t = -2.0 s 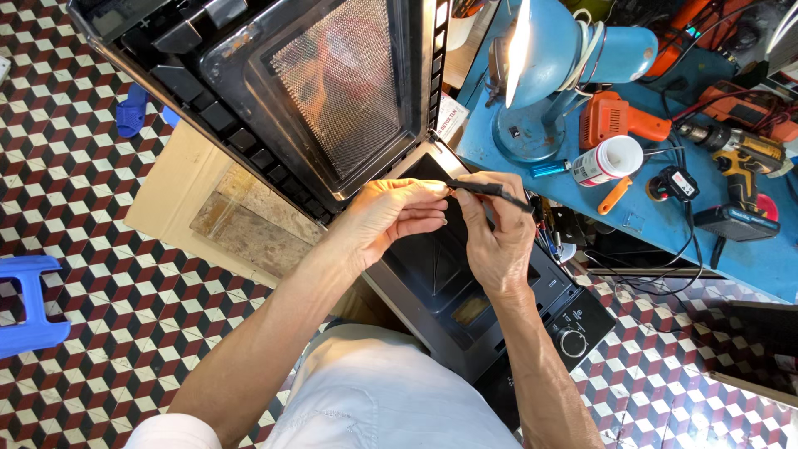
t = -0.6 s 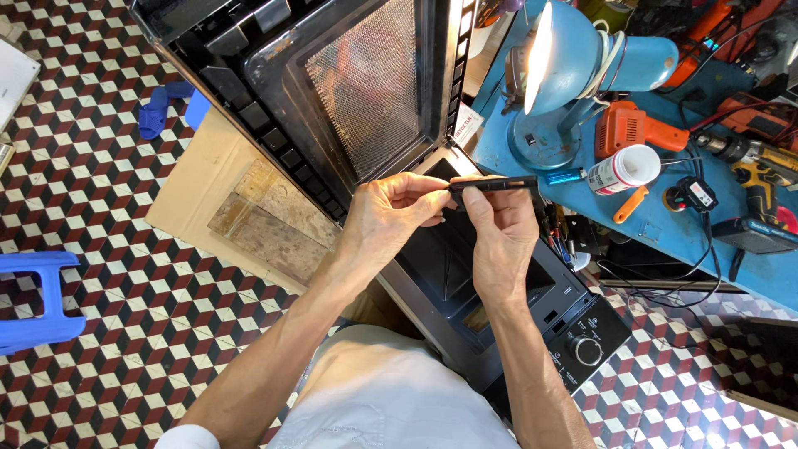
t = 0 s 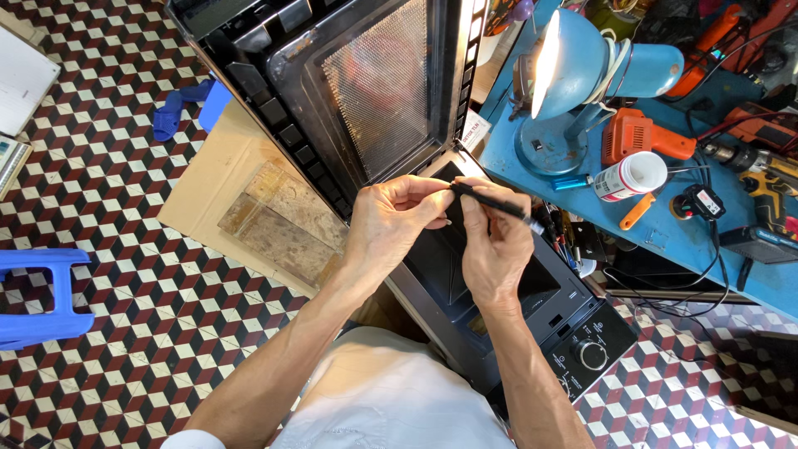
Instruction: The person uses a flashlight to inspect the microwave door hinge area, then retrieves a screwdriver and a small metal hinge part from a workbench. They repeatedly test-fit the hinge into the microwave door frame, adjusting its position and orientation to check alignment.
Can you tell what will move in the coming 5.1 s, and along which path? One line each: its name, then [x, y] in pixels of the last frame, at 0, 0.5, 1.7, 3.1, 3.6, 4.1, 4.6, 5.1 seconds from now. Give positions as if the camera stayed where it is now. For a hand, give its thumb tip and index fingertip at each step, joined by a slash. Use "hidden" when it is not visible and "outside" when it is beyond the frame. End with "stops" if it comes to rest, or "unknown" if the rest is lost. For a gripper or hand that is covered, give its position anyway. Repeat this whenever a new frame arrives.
black plastic door latch piece: [494, 202] [479, 181] [504, 138] [504, 149] stops
left hand: [444, 193]/[449, 189] [430, 193]/[437, 187] [458, 152]/[463, 149] [453, 161]/[460, 167] [456, 157]/[464, 160] [464, 160]/[468, 160] stops
right hand: [468, 200]/[479, 191] [468, 188]/[464, 181] [480, 145]/[486, 136] [486, 154]/[492, 149] [485, 155]/[493, 145] [486, 157]/[494, 148] [490, 160]/[498, 151] [492, 163]/[492, 158]

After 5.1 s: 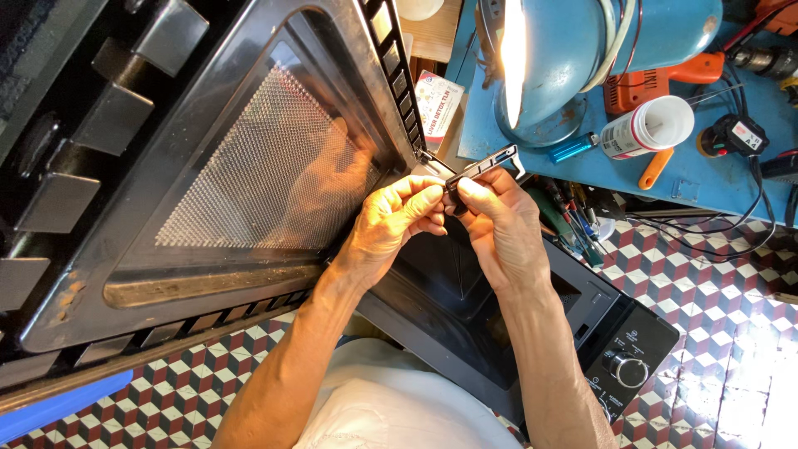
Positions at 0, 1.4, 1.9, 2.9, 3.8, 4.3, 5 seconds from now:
black plastic door latch piece: [484, 166] [492, 148] [495, 148] [506, 153] [504, 163] [503, 168] [511, 168]
left hand: [431, 193]/[444, 188] [438, 173]/[453, 170] [436, 171]/[451, 170] [456, 181]/[464, 173] [472, 199]/[465, 178] [479, 202]/[469, 189] [466, 206]/[461, 198]
right hand: [470, 187]/[469, 178] [475, 163]/[479, 158] [478, 165]/[483, 157] [487, 171]/[492, 167] [500, 178]/[503, 173] [509, 178]/[499, 171] [505, 182]/[510, 176]

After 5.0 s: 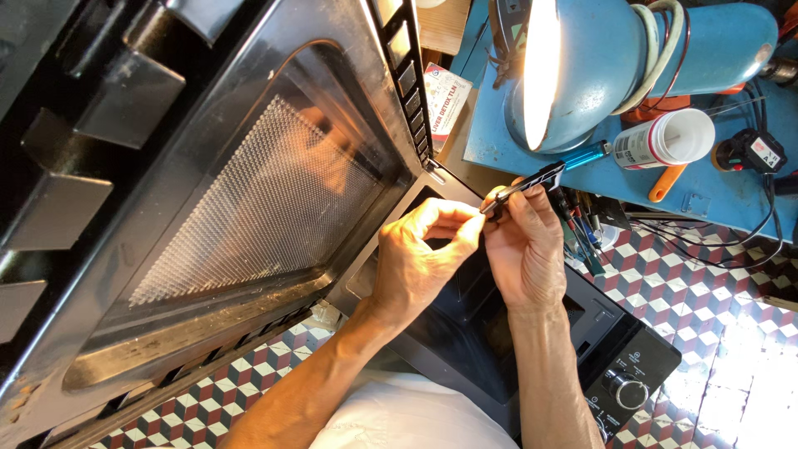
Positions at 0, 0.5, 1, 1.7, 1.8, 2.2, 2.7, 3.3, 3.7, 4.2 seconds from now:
black plastic door latch piece: [524, 186] [508, 185] [508, 197] [500, 199] [501, 199] [505, 201] [500, 203] [497, 197] [519, 201] [516, 208]
left hand: [474, 224]/[469, 215] [438, 214]/[445, 212] [471, 236]/[463, 231] [475, 249]/[464, 242] [473, 251]/[465, 244] [475, 256]/[464, 248] [475, 255]/[464, 249] [469, 240]/[463, 237] [448, 215]/[458, 216] [435, 211]/[450, 213]
right hand: [516, 199]/[521, 193] [493, 200]/[501, 194] [510, 209]/[501, 196] [510, 198]/[495, 193] [512, 199]/[498, 191] [520, 197]/[504, 191] [514, 200]/[498, 194] [512, 197]/[497, 196] [510, 209]/[511, 187] [478, 212]/[491, 198]

